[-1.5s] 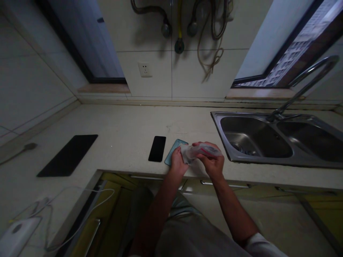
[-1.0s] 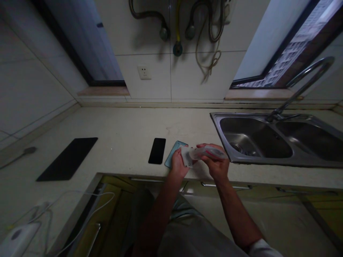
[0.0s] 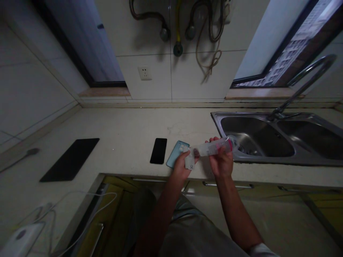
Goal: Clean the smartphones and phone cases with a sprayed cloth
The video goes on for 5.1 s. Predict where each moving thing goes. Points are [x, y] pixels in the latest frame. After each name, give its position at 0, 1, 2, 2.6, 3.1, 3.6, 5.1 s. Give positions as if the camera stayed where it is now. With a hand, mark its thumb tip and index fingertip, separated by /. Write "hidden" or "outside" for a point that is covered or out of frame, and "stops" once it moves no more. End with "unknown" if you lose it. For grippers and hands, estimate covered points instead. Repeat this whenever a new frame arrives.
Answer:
clear plastic cup with pink band: [215, 147] [209, 146] [221, 140] stops
small white cleaning cloth: [189, 158] [189, 161] [185, 154] [189, 155] [192, 155] [195, 158] [181, 161]
light blue cartoon phone case: [177, 153] [177, 153] [177, 153] [177, 153] [181, 154] [186, 156] [180, 157]
left hand: [191, 151]/[190, 148] [189, 153]/[189, 152] [183, 148]/[185, 145] [187, 151]/[186, 153] [179, 153]/[176, 149] [182, 152]/[180, 153] [171, 143]/[179, 143]
right hand: [221, 146]/[220, 140] [205, 145]/[207, 140] [196, 154]/[197, 149] [193, 154]/[194, 154] [200, 149]/[201, 153] [199, 151]/[197, 153] [179, 171]/[171, 166]

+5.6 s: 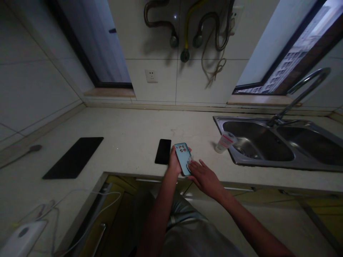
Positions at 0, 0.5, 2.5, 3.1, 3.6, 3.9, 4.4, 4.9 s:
small white cleaning cloth: [190, 163] hidden [185, 156] [182, 147] [195, 144] [196, 136] [179, 148] [181, 165]
right hand: [189, 178]/[185, 168] [177, 154]/[179, 144] [189, 162]/[185, 162] [183, 143]/[182, 144] [198, 138]/[196, 141] [199, 137]/[196, 135] [179, 153]/[174, 146] [184, 179]/[180, 163]

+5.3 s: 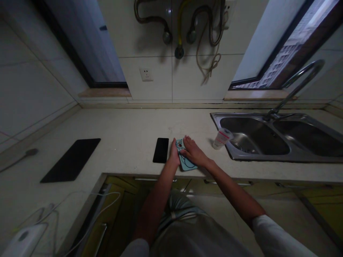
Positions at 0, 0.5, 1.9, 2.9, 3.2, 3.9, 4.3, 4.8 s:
small white cleaning cloth: [185, 138] [173, 142] [180, 139] [175, 143] [177, 149] [183, 167] [192, 159] [189, 161]
light blue cartoon phone case: [186, 156] [184, 149] [186, 157] [186, 158] [185, 158] [182, 155] stops
left hand: [176, 139]/[185, 138] [171, 140]/[183, 139] [176, 140]/[184, 140] [174, 140]/[185, 140] [174, 140]/[187, 141] [169, 141]/[182, 140] stops
right hand: [180, 152]/[181, 140] [168, 161]/[169, 145] [175, 145]/[179, 133] [177, 146]/[174, 144] [182, 155]/[174, 153] [190, 170]/[183, 171] [199, 168]/[192, 166] [192, 168]/[186, 167]

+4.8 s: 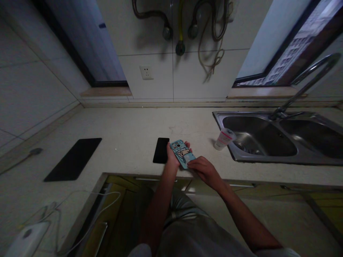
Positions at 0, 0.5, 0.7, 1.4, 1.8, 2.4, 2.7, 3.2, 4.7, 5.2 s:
small white cleaning cloth: [190, 162] [194, 155] [193, 146] [178, 144] [181, 164] [182, 145] [179, 157] [200, 161] [203, 155] [203, 150]
light blue cartoon phone case: [183, 153] [185, 156] [187, 158] [189, 161] [189, 161] [190, 161] [183, 153] [188, 154] [196, 152] [195, 154]
left hand: [170, 142]/[182, 140] [173, 141]/[185, 140] [177, 141]/[189, 141] [176, 141]/[189, 141] unknown
right hand: [193, 169]/[187, 168] [194, 156]/[193, 155] [191, 145]/[190, 145] [180, 146]/[179, 147] [185, 170]/[185, 171] [185, 148]/[183, 148] [183, 162]/[180, 163] [203, 162]/[201, 163] [203, 153]/[201, 157] [205, 151]/[204, 153]

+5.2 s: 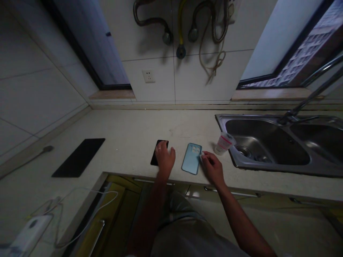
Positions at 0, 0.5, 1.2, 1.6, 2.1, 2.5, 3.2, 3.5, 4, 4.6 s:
small white cleaning cloth: [202, 155] [201, 154] [206, 149] [203, 142] [174, 136] [173, 153] [181, 133] [175, 143] [180, 141] [180, 134]
black smartphone: [159, 152] [160, 153] [172, 152] [182, 150] [181, 155] [177, 147] [181, 149] [180, 148] [179, 146] [182, 151]
left hand: [174, 149]/[170, 143] [166, 152]/[158, 147] [172, 145]/[176, 144] [172, 137]/[187, 142] [172, 139]/[185, 140] [167, 138]/[182, 139] [174, 136]/[185, 138] [173, 137]/[185, 139] [171, 135]/[182, 139] [178, 136]/[187, 139]
right hand: [203, 156]/[202, 158] [203, 155]/[202, 157] [209, 149]/[208, 151] [205, 143]/[206, 144] [179, 143]/[175, 141] [181, 164]/[171, 159] [181, 138]/[179, 136] [178, 150]/[174, 151] [183, 147]/[180, 148] [182, 140]/[178, 139]

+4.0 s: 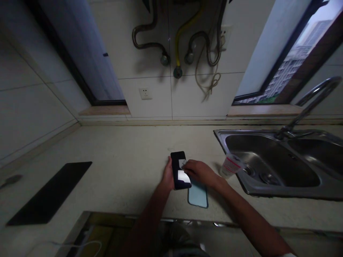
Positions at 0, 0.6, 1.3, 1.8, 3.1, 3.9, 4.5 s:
small white cleaning cloth: [182, 163] [181, 155] [181, 177] [184, 156] [175, 153] [175, 177] [178, 171]
black smartphone: [181, 170] [185, 176] [177, 166] [183, 170] [184, 175] [179, 167] [181, 169]
left hand: [171, 156]/[183, 160] [179, 158]/[189, 160] [167, 156]/[180, 155] [174, 156]/[187, 158] [171, 157]/[187, 157] [165, 156]/[183, 155] [170, 156]/[184, 155]
right hand: [186, 171]/[183, 172] [184, 163]/[179, 161] [190, 176]/[188, 180] [190, 158]/[186, 157] [180, 165]/[173, 162] [178, 189]/[180, 189] [181, 174]/[178, 174]

